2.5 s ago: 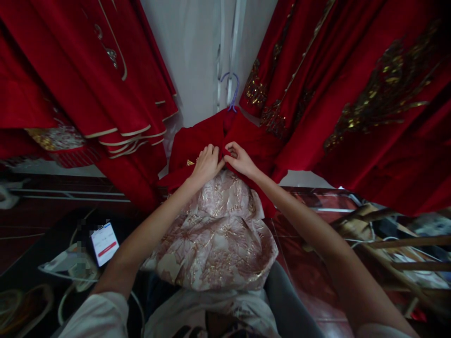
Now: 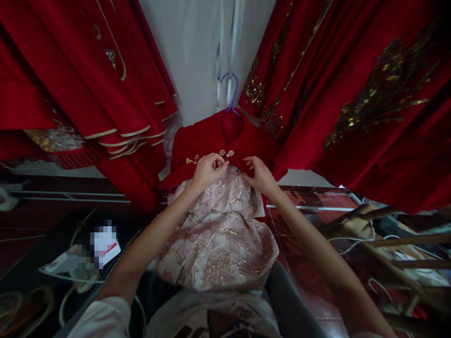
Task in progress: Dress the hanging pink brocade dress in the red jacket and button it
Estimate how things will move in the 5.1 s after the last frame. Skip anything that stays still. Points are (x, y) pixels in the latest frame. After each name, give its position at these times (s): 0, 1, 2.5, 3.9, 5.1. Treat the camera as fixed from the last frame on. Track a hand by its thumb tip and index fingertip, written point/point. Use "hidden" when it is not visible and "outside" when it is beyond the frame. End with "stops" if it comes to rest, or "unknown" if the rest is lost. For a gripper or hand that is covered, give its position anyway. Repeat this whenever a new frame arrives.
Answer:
red jacket: (225, 147) (229, 158) (222, 166) (221, 163) (218, 168)
left hand: (227, 164)/(225, 166) (253, 178)/(253, 202) (219, 218)/(218, 218) (199, 162)/(196, 159) (198, 198)/(197, 195)
right hand: (244, 174)/(243, 160) (271, 149)/(269, 154) (233, 175)/(241, 169) (202, 159)/(199, 157) (218, 195)/(221, 190)

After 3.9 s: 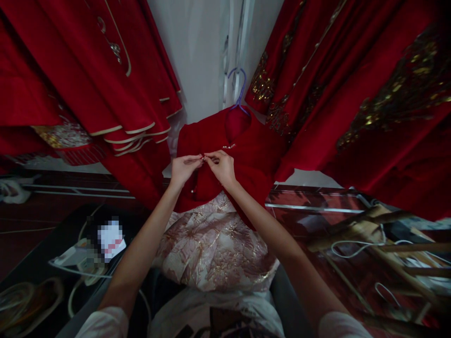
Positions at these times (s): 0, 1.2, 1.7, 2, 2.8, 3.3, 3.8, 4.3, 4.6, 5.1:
left hand: (204, 160)/(201, 157) (202, 197)/(202, 194) (203, 199)/(201, 194) (202, 198)/(201, 193) (204, 195)/(203, 192) (208, 191)/(205, 188) (203, 161)/(204, 159) (215, 157)/(218, 152) (232, 152)/(233, 148) (234, 149)/(234, 148)
right hand: (207, 157)/(204, 155) (223, 195)/(226, 190) (205, 195)/(208, 192) (206, 193)/(206, 192) (224, 179)/(220, 177) (225, 179)/(222, 178) (228, 179)/(224, 178) (230, 178)/(226, 177) (235, 176)/(230, 175) (241, 167)/(238, 165)

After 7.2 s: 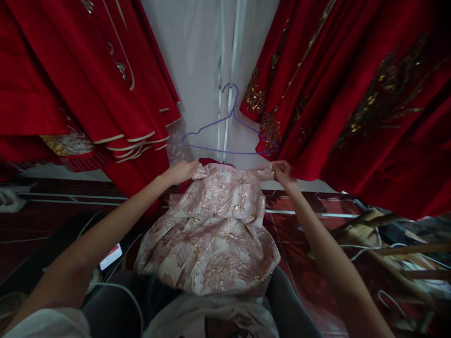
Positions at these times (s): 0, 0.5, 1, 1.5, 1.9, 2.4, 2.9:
left hand: (199, 166)/(198, 167) (232, 175)/(231, 178) (228, 173)/(230, 178) (226, 172)/(227, 177) (227, 173)/(228, 177) (234, 164)/(239, 167) (177, 148)/(178, 150)

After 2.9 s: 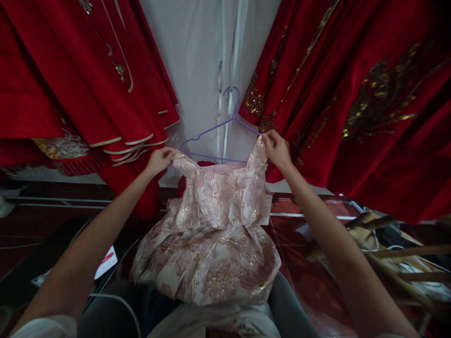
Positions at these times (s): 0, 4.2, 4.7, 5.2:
red jacket: (204, 164) hidden hidden (170, 201)

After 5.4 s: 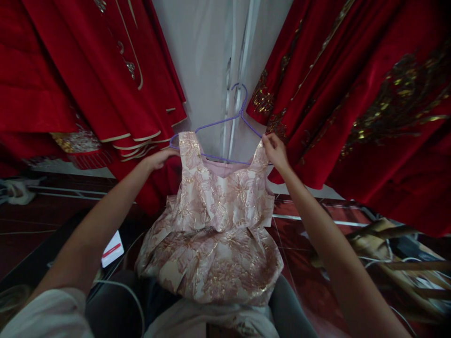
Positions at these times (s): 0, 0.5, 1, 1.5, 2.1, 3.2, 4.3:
red jacket: (169, 175) (183, 155) (205, 151) (215, 146) (235, 145) (230, 152) (228, 152)
pink brocade dress: (218, 227) (222, 231) (220, 226) (212, 257) stops
left hand: (187, 152)/(185, 157) (192, 130)/(188, 128) (216, 138)/(213, 141) (216, 145)/(212, 144) (215, 144)/(212, 143) (224, 168)/(224, 166) (229, 168)/(229, 166)
right hand: (264, 136)/(264, 144) (269, 131)/(272, 138) (255, 140)/(262, 148) (239, 147)/(243, 150) (295, 141)/(290, 134) (236, 156)/(240, 153) (233, 163)/(231, 160)

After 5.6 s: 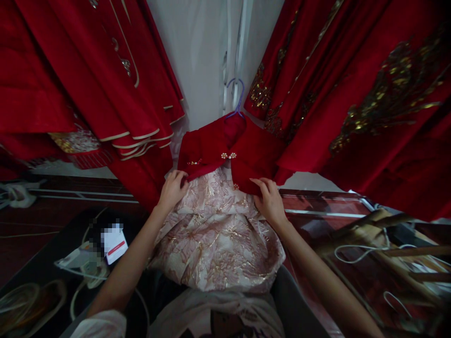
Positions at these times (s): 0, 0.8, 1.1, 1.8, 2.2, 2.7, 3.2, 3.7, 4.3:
red jacket: (228, 150) (224, 170) stops
left hand: (186, 182)/(188, 179) (234, 215)/(239, 210) (216, 194)/(216, 195) (206, 171)/(205, 166) (208, 170)/(206, 166) (205, 173)/(204, 167) (208, 202)/(212, 197) stops
right hand: (258, 195)/(251, 180) (220, 167)/(224, 177) (213, 179)/(218, 177) (214, 170)/(214, 167) (212, 170)/(212, 167) (215, 169)/(212, 166) (218, 197)/(220, 195) (212, 194)/(217, 193) (213, 194)/(214, 194)

